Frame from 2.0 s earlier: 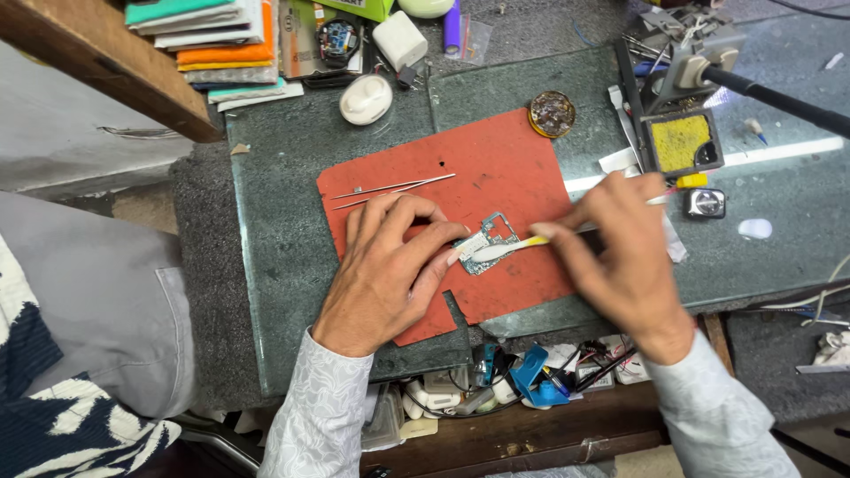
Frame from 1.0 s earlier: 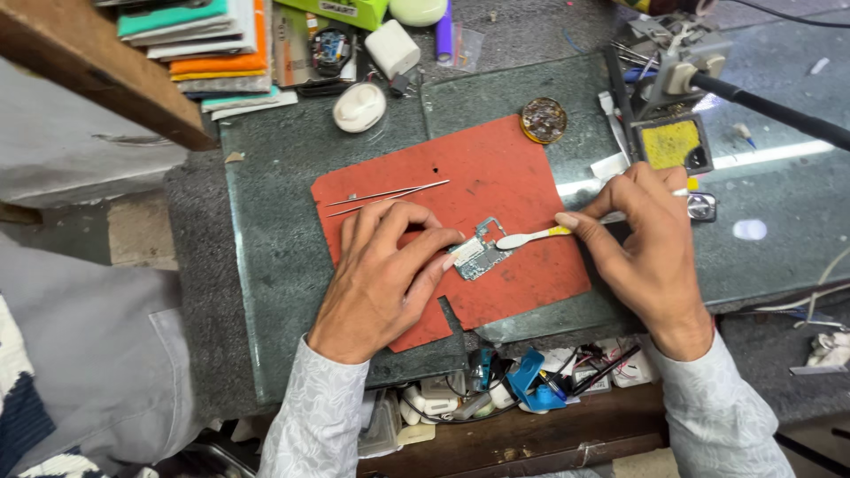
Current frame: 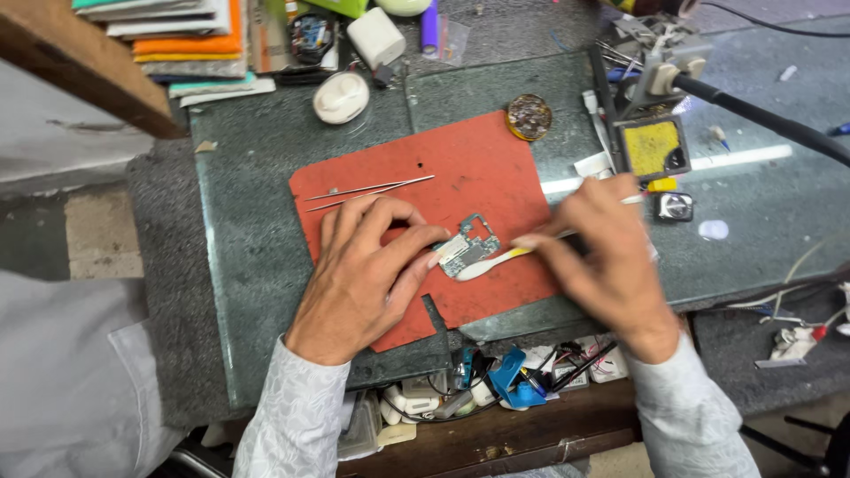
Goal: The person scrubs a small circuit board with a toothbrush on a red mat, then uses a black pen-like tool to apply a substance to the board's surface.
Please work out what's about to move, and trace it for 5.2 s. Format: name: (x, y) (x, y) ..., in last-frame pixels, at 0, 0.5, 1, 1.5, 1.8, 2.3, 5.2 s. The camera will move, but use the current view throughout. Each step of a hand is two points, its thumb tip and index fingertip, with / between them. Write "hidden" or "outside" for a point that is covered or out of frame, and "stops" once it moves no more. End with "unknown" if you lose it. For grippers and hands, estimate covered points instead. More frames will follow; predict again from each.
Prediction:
white and yellow toothbrush: (529, 247) (544, 226) (539, 232) (533, 225) (532, 221) (529, 224) (537, 222)
left hand: (433, 260)/(441, 237) (435, 264)/(440, 237) (437, 260)/(446, 234) (438, 261)/(444, 236) (428, 254)/(442, 233) (431, 254)/(437, 234) (155, 398)/(147, 383)
right hand: (522, 244)/(549, 239) (537, 213)/(565, 217) (534, 226)/(560, 225) (534, 224)/(552, 221) (541, 226)/(544, 223) (532, 230)/(541, 226) (535, 234)/(537, 213)

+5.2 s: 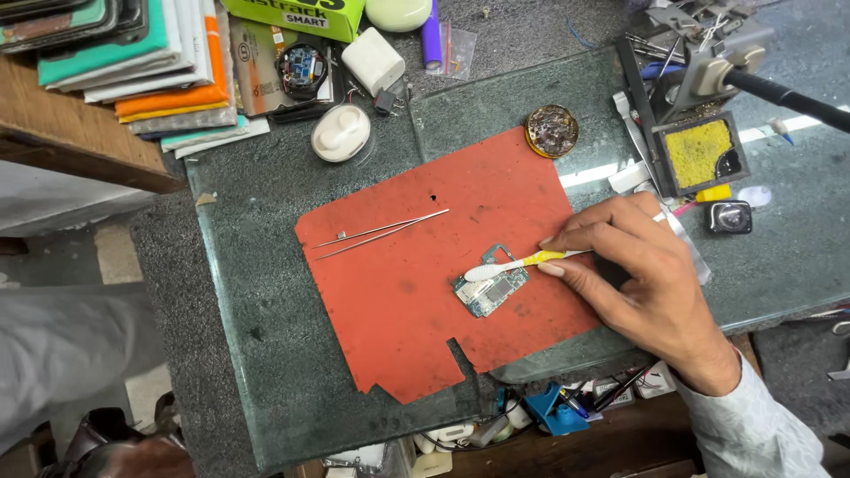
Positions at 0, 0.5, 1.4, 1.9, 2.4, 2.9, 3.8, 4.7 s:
white and yellow toothbrush: (552, 255) (543, 261) (548, 259) (551, 258) (553, 264) (561, 264) (554, 278) (541, 288)
left hand: (179, 449)/(170, 433) (179, 448)/(170, 433) (487, 327)/(450, 278) (489, 330)/(447, 280) (487, 330)/(447, 282) (486, 330)/(448, 284) (458, 316)/(448, 290) (455, 313)/(446, 289)
right hand: (552, 268)/(552, 245) (546, 273)/(553, 256) (548, 274)/(554, 265) (549, 273)/(555, 266) (555, 273)/(563, 265) (565, 271)/(575, 262) (557, 287)/(564, 283) (561, 292)/(559, 289)

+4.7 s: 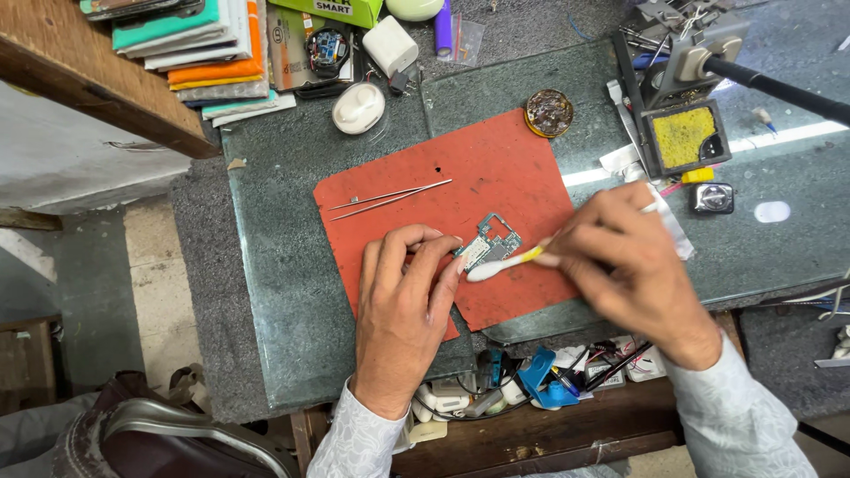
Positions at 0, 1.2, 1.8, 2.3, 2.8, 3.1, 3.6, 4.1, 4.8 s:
white and yellow toothbrush: (542, 250) (535, 253) (537, 255) (585, 209) (610, 194) (601, 201) (567, 224) (551, 233) (548, 234)
left hand: (462, 267)/(454, 245) (461, 268)/(456, 241) (458, 268)/(454, 241) (482, 284)/(453, 243) (489, 292)/(469, 271) (493, 301)/(477, 247) (479, 299)/(459, 241) (479, 297)/(462, 240) (471, 295)/(463, 245)
right hand: (560, 254)/(558, 249) (543, 259)/(548, 254) (550, 261)/(549, 255) (582, 217)/(594, 206) (604, 202)/(619, 197) (597, 209)/(611, 201) (569, 231)/(578, 225) (555, 241)/(561, 238) (551, 245)/(555, 239)

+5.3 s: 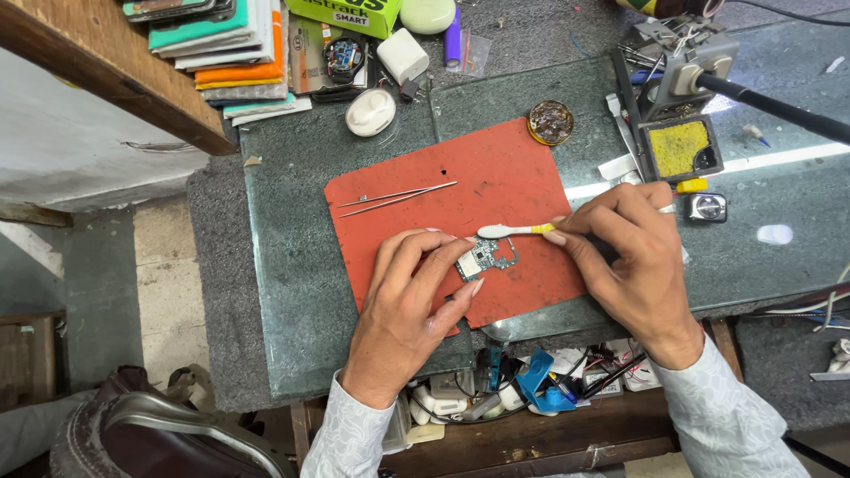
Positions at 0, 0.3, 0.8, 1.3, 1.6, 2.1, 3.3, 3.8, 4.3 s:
white and yellow toothbrush: (554, 228) (558, 222) (560, 227) (539, 267) (534, 269) (542, 254) (549, 242) (545, 247) (540, 253)
small circuit board: (485, 255) (484, 255) (487, 273) (488, 277) (486, 275) (489, 273) stops
left hand: (477, 290)/(469, 244) (474, 290)/(467, 244) (461, 286)/(475, 243) (461, 285)/(475, 246) (461, 284)/(473, 248) (459, 286)/(476, 240) (459, 280)/(474, 238) stops
right hand: (554, 238)/(561, 232) (562, 230)/(567, 225) (562, 234)/(568, 225) (551, 267)/(549, 262) (554, 265)/(547, 265) (553, 261)/(552, 259) (559, 251)/(556, 249) (554, 251)/(555, 248) (552, 256)/(552, 254)

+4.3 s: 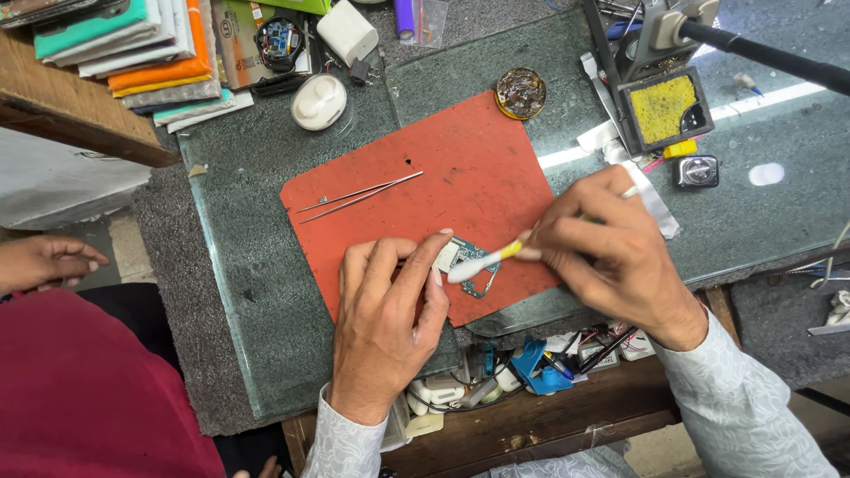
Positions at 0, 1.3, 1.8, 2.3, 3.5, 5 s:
white and yellow toothbrush: (522, 244) (519, 252) (531, 227) (531, 222) (524, 240) (516, 254)

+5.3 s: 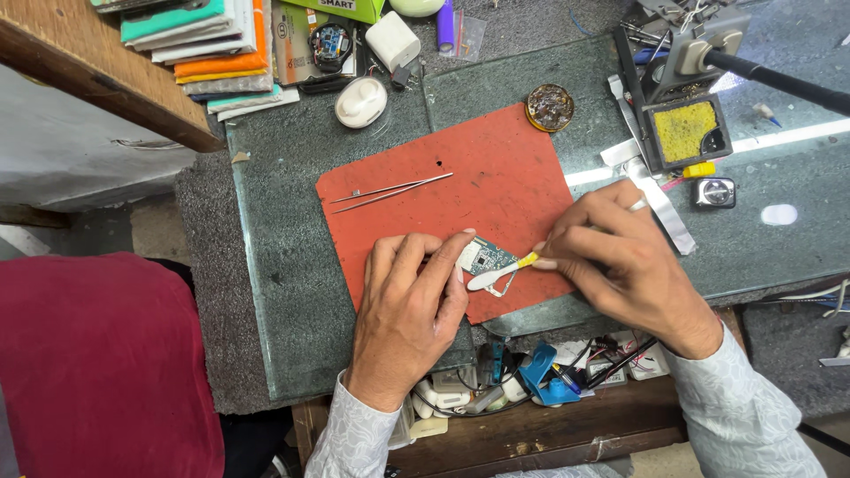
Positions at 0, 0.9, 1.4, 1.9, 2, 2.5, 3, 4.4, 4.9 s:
white and yellow toothbrush: (538, 256) (547, 235) (545, 243) (544, 246) (551, 235) (548, 237) (557, 239) (521, 295) (528, 308)
left hand: (459, 276)/(467, 232) (457, 276)/(465, 233) (459, 276)/(466, 232) (459, 278)/(468, 232) (458, 279)/(469, 232) (459, 277)/(467, 233) (475, 285)/(464, 238) (481, 297)/(456, 246) (484, 296)/(457, 245)
right hand: (550, 253)/(550, 247) (559, 244)/(554, 241) (554, 251)/(556, 248) (558, 250)/(553, 247) (559, 250)/(557, 247) (553, 245)/(559, 242) (576, 248)/(564, 232) (537, 336)/(517, 283) (543, 343)/(526, 293)

